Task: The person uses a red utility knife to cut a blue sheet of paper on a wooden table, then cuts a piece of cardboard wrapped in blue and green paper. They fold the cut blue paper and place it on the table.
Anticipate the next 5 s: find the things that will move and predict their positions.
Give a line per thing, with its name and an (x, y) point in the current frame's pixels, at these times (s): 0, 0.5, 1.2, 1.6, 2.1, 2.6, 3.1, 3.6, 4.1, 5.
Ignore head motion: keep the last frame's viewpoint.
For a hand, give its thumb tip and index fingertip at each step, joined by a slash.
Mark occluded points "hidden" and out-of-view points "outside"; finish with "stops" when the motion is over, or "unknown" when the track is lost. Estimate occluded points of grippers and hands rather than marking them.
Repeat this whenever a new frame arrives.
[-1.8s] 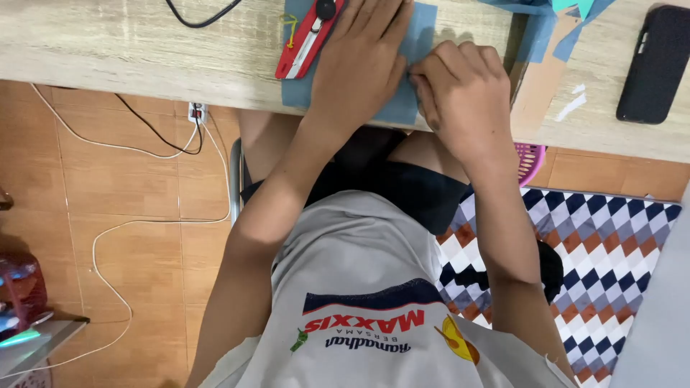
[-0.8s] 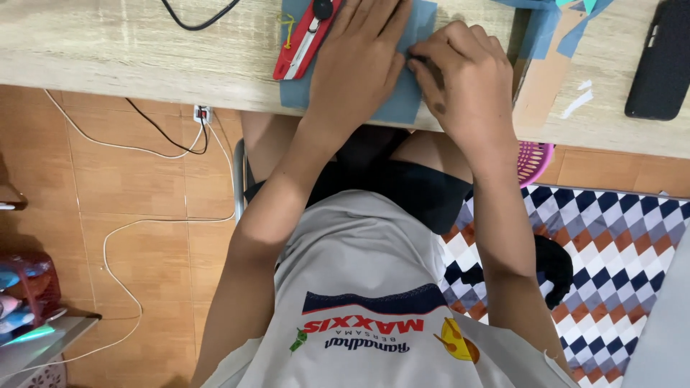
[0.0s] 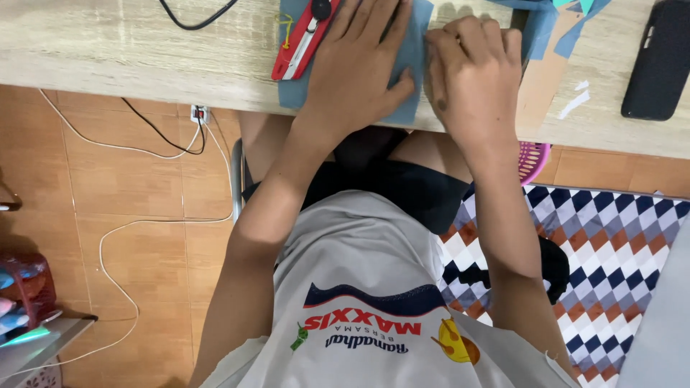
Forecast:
left hand: (409, 67)/outside (411, 69)/outside (410, 65)/outside (408, 67)/(405, 16) (415, 75)/outside (415, 83)/outside (419, 78)/outside (412, 81)/outside (415, 81)/(409, 3) (399, 56)/(411, 5)
right hand: (438, 39)/(430, 34) (418, 56)/(444, 46) (428, 39)/(439, 5) (426, 41)/outside (442, 30)/(443, 6) (430, 23)/outside (427, 26)/outside (460, 13)/outside (422, 22)/(413, 1) (458, 75)/(463, 56)

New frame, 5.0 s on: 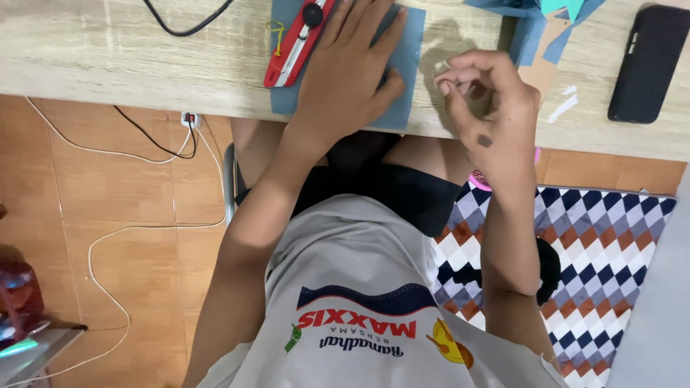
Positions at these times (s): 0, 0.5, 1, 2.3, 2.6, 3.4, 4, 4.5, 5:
small scrap of clear tape: (442, 68) (444, 78) (463, 76) (410, 58) hidden hidden hidden hidden hidden
left hand: (392, 64)/(403, 14) (392, 66)/(413, 22) (388, 68)/(411, 24) (407, 63)/(410, 58) (394, 48)/(396, 52) (395, 47)/(410, 31) (397, 46)/(404, 29) (397, 48)/(401, 48) (399, 52)/(415, 28)
right hand: (450, 83)/(454, 66) (449, 74)/(445, 82) (449, 71)/(463, 71) (428, 65)/(409, 62) (445, 57)/(431, 50) (436, 76)/(429, 29) (432, 44)/(436, 55) (435, 72)/(435, 70) (442, 106)/(437, 103)

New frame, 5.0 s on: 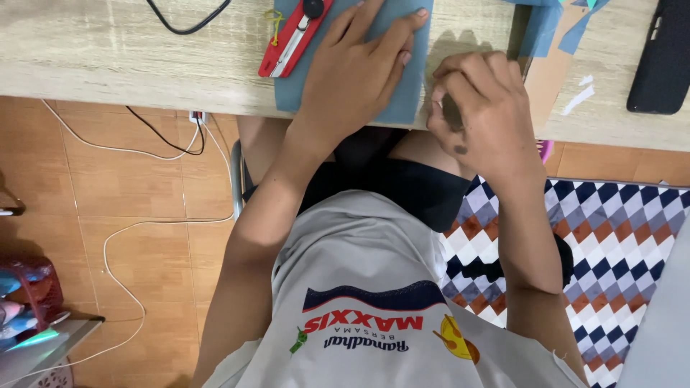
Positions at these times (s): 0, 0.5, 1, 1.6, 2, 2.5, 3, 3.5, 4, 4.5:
small scrap of clear tape: hidden (428, 74) (447, 98) (409, 36) (404, 25) (418, 27) (415, 21) (437, 45) hidden hidden
left hand: (404, 45)/(421, 19) (410, 53)/(412, 55) (416, 53)/(413, 58) (408, 38)/(411, 34) (398, 24)/(405, 21) (390, 35)/(417, 25) (399, 39)/(418, 17) (400, 50)/(425, 21) (402, 39)/(428, 15) (405, 38)/(424, 11)
right hand: (450, 100)/(444, 97) (434, 77)/(432, 73) (443, 96)/(456, 87) (432, 58)/(463, 33) (424, 62)/(420, 40) (426, 28)/(423, 30) (418, 24)/(417, 15) (442, 51)/(442, 47) (626, 190)/(620, 186) (544, 161)/(539, 160)

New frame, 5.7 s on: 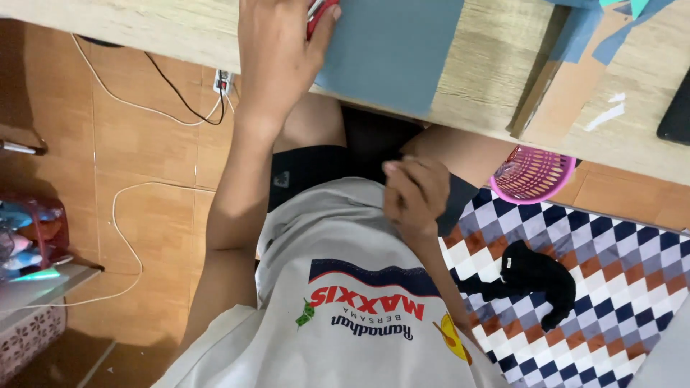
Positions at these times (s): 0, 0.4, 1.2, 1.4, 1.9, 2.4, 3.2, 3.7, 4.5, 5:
blue paper sheet: (383, 41) (396, 40) (420, 40) (420, 42) (424, 42) stops
red utility knife: (320, 11) (251, 31) (311, 81) (319, 90) (349, 125) (350, 129) (346, 127) (351, 120) (347, 115) (330, 101)
left hand: (328, 4)/outside (247, 49)/(237, 11) (307, 100)/(301, 56) (317, 111)/(311, 60) (343, 148)/(342, 101) (343, 149)/(345, 102) (338, 148)/(343, 99) (346, 142)/(349, 73) (342, 124)/(354, 71) (324, 108)/(337, 54)
right hand: (402, 174)/(392, 164) (331, 107)/(322, 78) (370, 48)/(371, 23) (370, 27)/outside (366, 84)/(390, 27) (353, 98)/(396, 24) (352, 100)/(398, 26) stops

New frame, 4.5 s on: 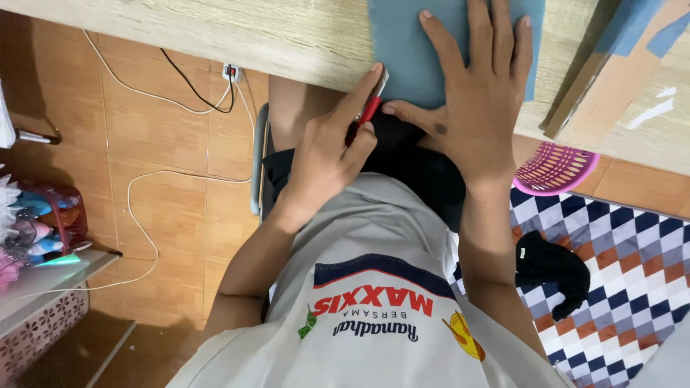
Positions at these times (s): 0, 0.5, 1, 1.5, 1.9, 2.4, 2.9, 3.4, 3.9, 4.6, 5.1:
blue paper sheet: (455, 34) (457, 36) (456, 35) (470, 43) (455, 44) (450, 47) (452, 46) stops
red utility knife: (367, 113) (350, 100) (334, 87) (301, 69) (320, 82) (357, 108) (352, 101) (348, 98) (343, 101) (332, 102) (336, 99)
left hand: (364, 126)/(377, 69) (345, 109)/(360, 52) (328, 105)/(342, 36) (304, 86)/(303, 13) (317, 100)/(319, 20) (351, 123)/(356, 45) (346, 117)/(360, 44) (346, 119)/(360, 38) (340, 114)/(365, 48) (324, 124)/(350, 41) (332, 111)/(364, 42)
right hand: (374, 101)/(426, 16) (378, 106)/(424, 18) (398, 53)/(428, 25) (400, 82)/(432, 31) (388, 72)/(383, 27) (374, 77)/(389, 9) (360, 83)/(390, 7) (358, 82)/(391, 5) (358, 81)/(392, 7) (359, 79)/(393, 5) (355, 85)/(389, 3)

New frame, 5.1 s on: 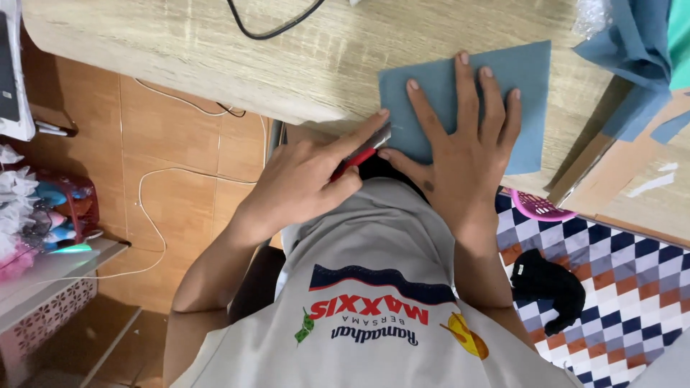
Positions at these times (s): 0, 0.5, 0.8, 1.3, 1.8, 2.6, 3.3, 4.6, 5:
blue paper sheet: (467, 114) (467, 114) (467, 114) (467, 114) (467, 114) (467, 114) (467, 114) (465, 114) (483, 81)
red utility knife: (354, 158) (357, 160) (358, 161) (357, 160) (357, 159) (355, 142) (360, 146) (336, 93) (335, 126)
left hand: (349, 169)/(383, 109) (353, 173)/(385, 120) (353, 172)/(385, 120) (349, 175)/(377, 113) (352, 174)/(386, 120) (348, 160)/(378, 103) (354, 157)/(389, 108) (326, 105)/(341, 42) (330, 141)/(346, 76)
right hand: (372, 145)/(410, 77) (375, 148)/(414, 81) (375, 148)/(414, 81) (377, 148)/(415, 82) (377, 152)/(414, 82) (378, 156)/(415, 83) (378, 157)/(414, 82) (378, 156)/(414, 87) (433, 108)/(442, 38)

